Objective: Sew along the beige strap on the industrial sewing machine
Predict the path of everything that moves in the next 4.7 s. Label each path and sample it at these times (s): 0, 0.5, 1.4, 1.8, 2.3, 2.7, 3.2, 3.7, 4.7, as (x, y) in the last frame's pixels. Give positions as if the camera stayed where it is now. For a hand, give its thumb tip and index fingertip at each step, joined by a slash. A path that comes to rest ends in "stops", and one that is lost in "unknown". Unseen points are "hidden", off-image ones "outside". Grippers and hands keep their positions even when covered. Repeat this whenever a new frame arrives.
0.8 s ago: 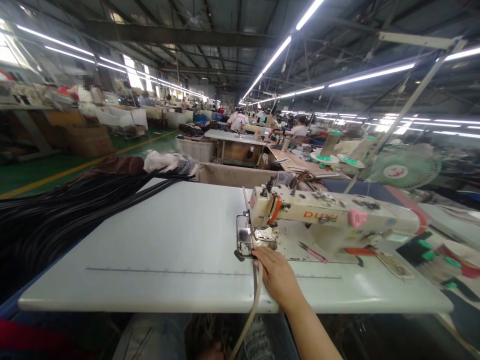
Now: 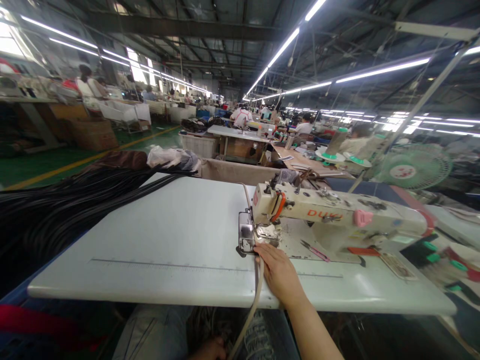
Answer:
left hand: outside (234, 357)/outside outside outside/(238, 348) outside/(230, 356) (236, 358)/(232, 350) outside/(228, 357) (233, 359)/(229, 355) (237, 359)/outside

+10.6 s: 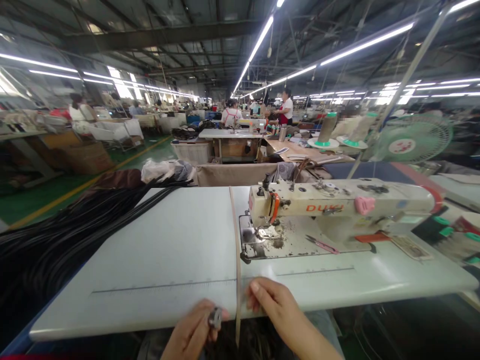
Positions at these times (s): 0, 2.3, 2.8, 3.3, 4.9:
metal bobbin case: (215, 318) hidden hidden hidden (249, 297)
silver thread bobbin: hidden (329, 182) (294, 221) (243, 279) (246, 296)
right hand: (252, 282)/(247, 296) (335, 178)/(333, 182) (293, 221)/(289, 218) (244, 285)/(239, 272) (258, 270)/(265, 288)

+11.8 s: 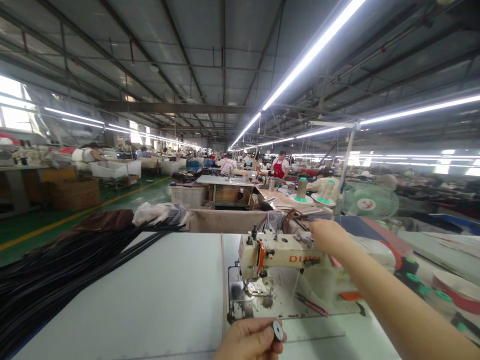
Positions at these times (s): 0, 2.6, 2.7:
metal bobbin case: (277, 332) outside outside
silver thread bobbin: (278, 330) outside outside
left hand: (274, 331)/(282, 327) outside outside
right hand: (312, 235)/(309, 236) (310, 304)/(307, 298) (309, 307)/(306, 305)

